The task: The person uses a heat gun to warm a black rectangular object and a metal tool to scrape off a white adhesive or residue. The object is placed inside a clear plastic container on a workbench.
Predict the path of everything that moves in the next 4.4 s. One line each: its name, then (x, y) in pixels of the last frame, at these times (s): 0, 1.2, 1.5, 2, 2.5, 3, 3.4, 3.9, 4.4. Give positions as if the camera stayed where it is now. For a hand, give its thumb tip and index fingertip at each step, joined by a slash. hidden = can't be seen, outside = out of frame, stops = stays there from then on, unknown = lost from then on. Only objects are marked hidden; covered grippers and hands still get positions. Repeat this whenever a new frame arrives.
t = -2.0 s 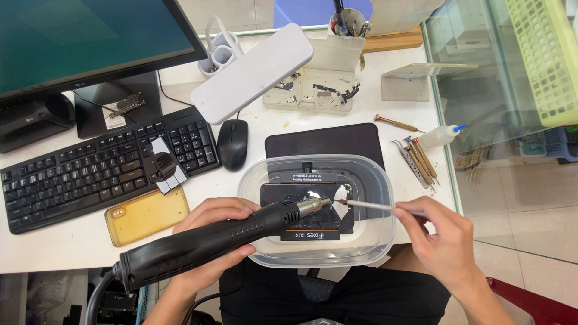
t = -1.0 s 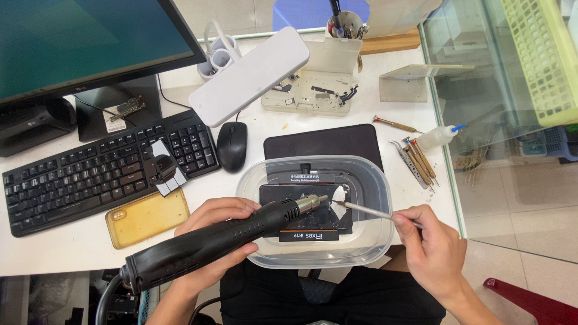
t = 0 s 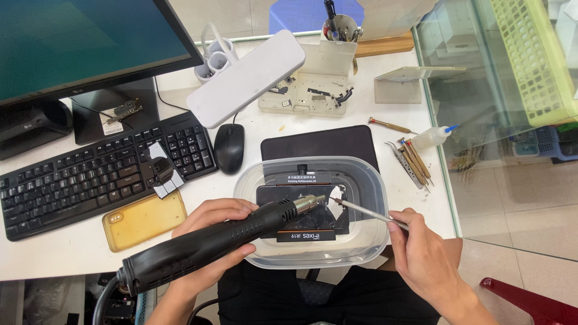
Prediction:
black heat gun: (215, 240) (212, 242) (210, 243) (206, 245) (223, 240) (242, 250) (235, 250) stops
thin metal scraper tool: (368, 212) (364, 211) (366, 210) (386, 209) hidden hidden hidden hidden hidden
left hand: (258, 246)/(246, 214) (255, 246)/(243, 215) (254, 247)/(240, 215) (251, 245)/(237, 216) (265, 240)/(250, 210) (276, 253)/(257, 225) (272, 255)/(252, 224) (273, 257)/(251, 229) (271, 257)/(247, 227)
right hand: (388, 227)/(396, 219) (388, 228)/(390, 220) (391, 223)/(392, 217) (414, 226)/(415, 218) (352, 280)/(351, 275) (316, 223)/(318, 215) (311, 218)/(310, 204) (314, 236)/(310, 217) (314, 225)/(310, 205)

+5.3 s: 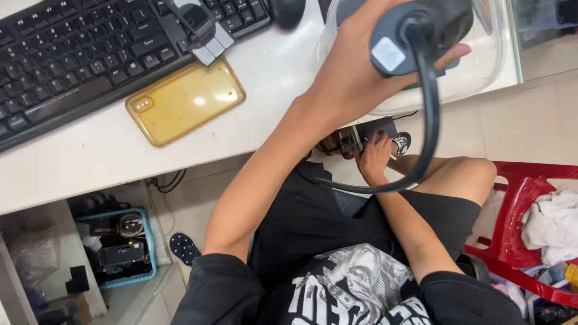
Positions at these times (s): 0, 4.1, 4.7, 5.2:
black heat gun: (429, 32) hidden (344, 82) (381, 132)
thin metal scraper tool: (388, 155) hidden (468, 164) outside
right hand: (355, 143)/(378, 122) (369, 113)/(358, 101) (464, 166)/(456, 155) outside

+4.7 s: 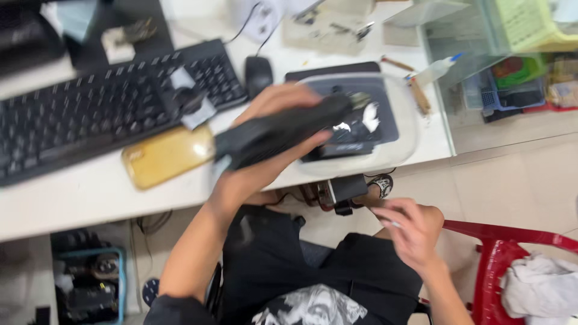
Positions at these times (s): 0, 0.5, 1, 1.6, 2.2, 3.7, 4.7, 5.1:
black heat gun: (284, 131) (294, 189) (329, 146) (355, 105) (348, 105) (355, 93) (351, 93) (343, 93)
thin metal scraper tool: (387, 221) (479, 154) (460, 145) (448, 143) (430, 137) (439, 131) (428, 117) (432, 106)
left hand: (327, 140)/(316, 104) (319, 205)/(293, 164) (361, 165)/(328, 120) (383, 129)/(360, 80) (365, 133)/(357, 81) (369, 120)/(366, 69) (374, 116)/(362, 69) (370, 118)/(358, 70)
right hand: (384, 222)/(379, 211) (506, 162)/(497, 155) (464, 158)/(472, 149) (451, 154)/(465, 146) (435, 148)/(449, 139) (444, 139)/(454, 133) (439, 128)/(449, 116) (448, 121)/(453, 107)

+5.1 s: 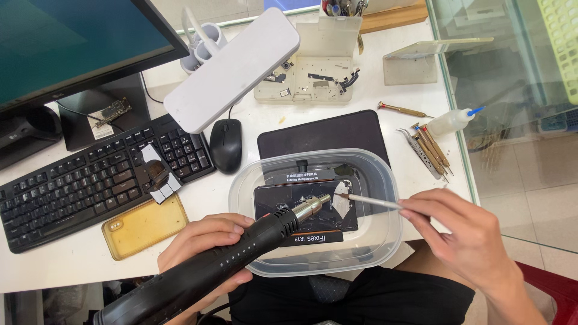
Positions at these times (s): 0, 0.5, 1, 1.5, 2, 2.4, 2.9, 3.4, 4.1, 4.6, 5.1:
black heat gun: (217, 265) (217, 261) (207, 259) (208, 260) (211, 260) (213, 259) (212, 259) (212, 259) (207, 259) (206, 261) (196, 260)
thin metal scraper tool: (383, 203) (380, 207) (388, 194) (369, 208) (371, 209) (370, 209) (365, 210) (371, 213) (364, 206) (372, 202) (376, 210)
left hand: (257, 270)/(238, 234) (256, 264)/(240, 231) (245, 260)/(229, 227) (245, 262)/(229, 229) (251, 262)/(233, 230) (253, 261)/(235, 229) (253, 261)/(235, 229) (252, 260)/(234, 228) (250, 261)/(230, 228) (249, 262)/(229, 229) (240, 262)/(216, 230)
right hand: (407, 216)/(406, 202) (401, 223)/(399, 209) (397, 202)/(399, 191) (388, 221)/(387, 212) (387, 221)/(385, 210) (385, 220)/(384, 211) (379, 225)/(378, 212) (380, 219)/(381, 212) (380, 216)/(379, 205) (386, 207)/(380, 197) (388, 217)/(388, 208)

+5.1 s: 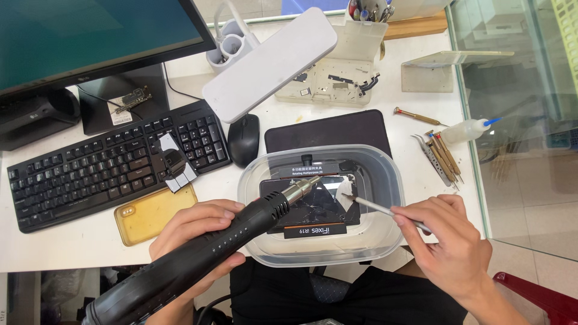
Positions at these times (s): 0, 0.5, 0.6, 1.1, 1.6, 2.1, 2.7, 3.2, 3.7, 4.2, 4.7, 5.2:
thin metal scraper tool: (383, 209) (382, 191) (379, 190) (365, 191) (366, 204) (378, 190) (380, 191) (378, 195) (380, 190) (380, 195) (382, 192) (379, 197)
left hand: (250, 251)/(228, 219) (256, 256)/(237, 223) (253, 255)/(233, 223) (245, 253)/(224, 221) (249, 254)/(227, 222) (247, 253)/(223, 220) (244, 252)/(221, 220) (248, 256)/(226, 224) (246, 260)/(225, 227) (250, 261)/(230, 226) (254, 262)/(237, 227) (255, 261)/(237, 227)
right hand: (394, 217)/(395, 208) (391, 201)/(390, 189) (390, 202)/(390, 190) (374, 203)/(376, 194) (382, 212)/(381, 201) (389, 202)/(389, 192) (392, 201)/(393, 191) (392, 203)/(392, 189) (401, 188)/(397, 179) (402, 189)/(397, 181) (404, 191)/(399, 183) (400, 194)/(394, 185)

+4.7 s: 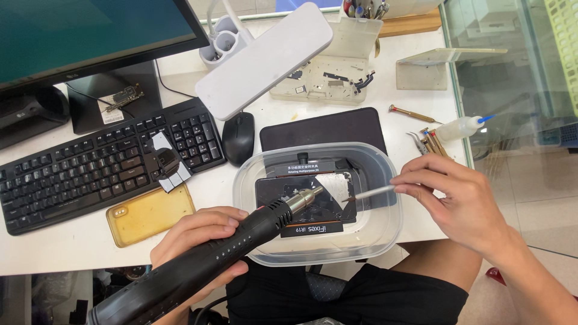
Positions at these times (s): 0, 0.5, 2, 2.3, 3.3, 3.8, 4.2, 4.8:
black heat gun: (210, 255) (209, 254) (212, 261) (212, 261) (190, 259) stops
thin metal scraper tool: (379, 190) (376, 195) (380, 207) (383, 208) (369, 189) (372, 198) (364, 204) (367, 220)
left hand: (251, 262)/(233, 227) (252, 261)/(233, 226) (256, 266)/(241, 233) (255, 266)/(238, 233) (235, 260)/(214, 228) (233, 252)/(210, 220) (235, 253)/(212, 222) (236, 255)/(214, 223)
right hand: (401, 189)/(397, 181) (398, 192)/(391, 183) (398, 213)/(397, 205) (404, 210)/(402, 203) (386, 189)/(382, 182) (390, 204)/(392, 194) (371, 213)/(375, 205) (385, 228)/(389, 220)

